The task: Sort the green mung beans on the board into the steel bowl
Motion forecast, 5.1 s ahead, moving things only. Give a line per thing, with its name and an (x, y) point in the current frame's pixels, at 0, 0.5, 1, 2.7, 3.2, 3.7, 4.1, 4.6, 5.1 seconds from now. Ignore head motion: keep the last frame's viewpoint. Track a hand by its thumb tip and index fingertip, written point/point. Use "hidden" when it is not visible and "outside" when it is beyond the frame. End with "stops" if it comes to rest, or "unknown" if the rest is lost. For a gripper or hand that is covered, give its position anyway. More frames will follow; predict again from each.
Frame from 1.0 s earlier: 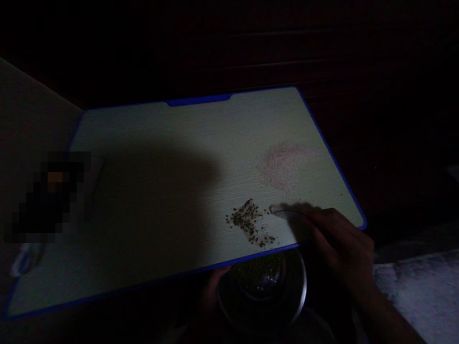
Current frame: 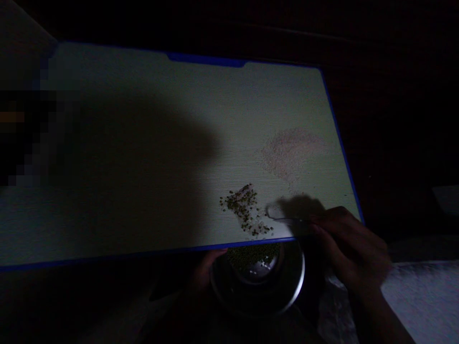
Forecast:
steel bowl: (257, 269) (261, 270) (258, 272) (267, 269) (273, 270) (271, 271) (271, 271) stops
clear plastic scraper: (288, 217) (291, 224) (281, 209) (331, 211) (360, 282) (323, 226) (320, 225) (345, 288) (323, 229)
left hand: (229, 251)/(228, 244) (231, 252)/(231, 249) (225, 261)/(226, 254) (237, 245)/(237, 246) (244, 242)/(246, 241) (241, 242)/(241, 240) (241, 242)/(241, 241) (242, 244)/(251, 244) (241, 247)/(249, 245)
right hand: (316, 233)/(312, 225) (317, 241)/(315, 235) (300, 229)/(296, 218) (308, 185)/(306, 181) (315, 238)/(299, 226) (302, 199)/(297, 189) (295, 196)/(299, 186) (309, 255)/(301, 252) (302, 197)/(298, 192)

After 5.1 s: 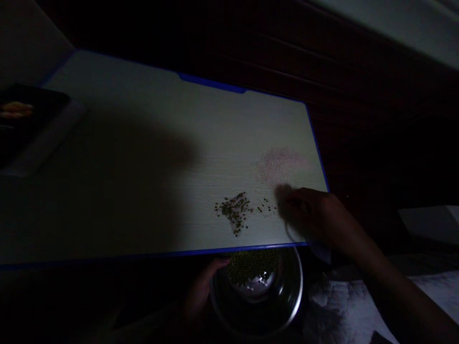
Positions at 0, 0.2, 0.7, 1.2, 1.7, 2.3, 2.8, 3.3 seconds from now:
steel bowl: (257, 286) (256, 285) (255, 284) (252, 284) (250, 281) (246, 280) stops
clear plastic scraper: (307, 237) (306, 236) (332, 300) (304, 236) (303, 233) (303, 246) (301, 239) (322, 290)
left hand: (229, 257)/(238, 255) (229, 257)/(237, 255) (227, 258)/(233, 258) (226, 255)/(231, 254) (223, 254)/(226, 254) (218, 255)/(221, 252) stops
right hand: (290, 207)/(286, 202) (286, 207)/(286, 203) (291, 252)/(283, 252) (282, 208)/(274, 196) (281, 210)/(282, 204) (281, 214)/(275, 207) (278, 213)/(276, 207) (282, 243)/(271, 236)

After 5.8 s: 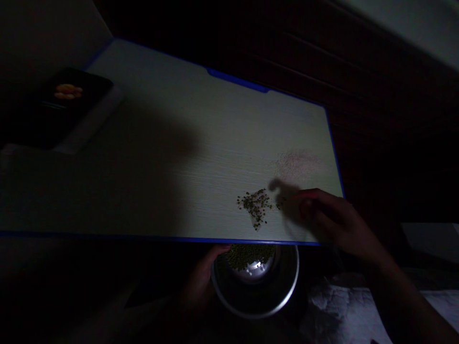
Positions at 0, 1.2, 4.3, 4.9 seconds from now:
clear plastic scraper: (310, 235) (303, 236) (306, 246) (327, 295)
left hand: (224, 248)/(232, 244) (225, 245)/(231, 244) (224, 253)/(222, 248) (228, 243)/(231, 247)
right hand: (306, 209)/(294, 202) (284, 210)/(280, 203) (283, 214)/(277, 205) (283, 247)/(284, 248)

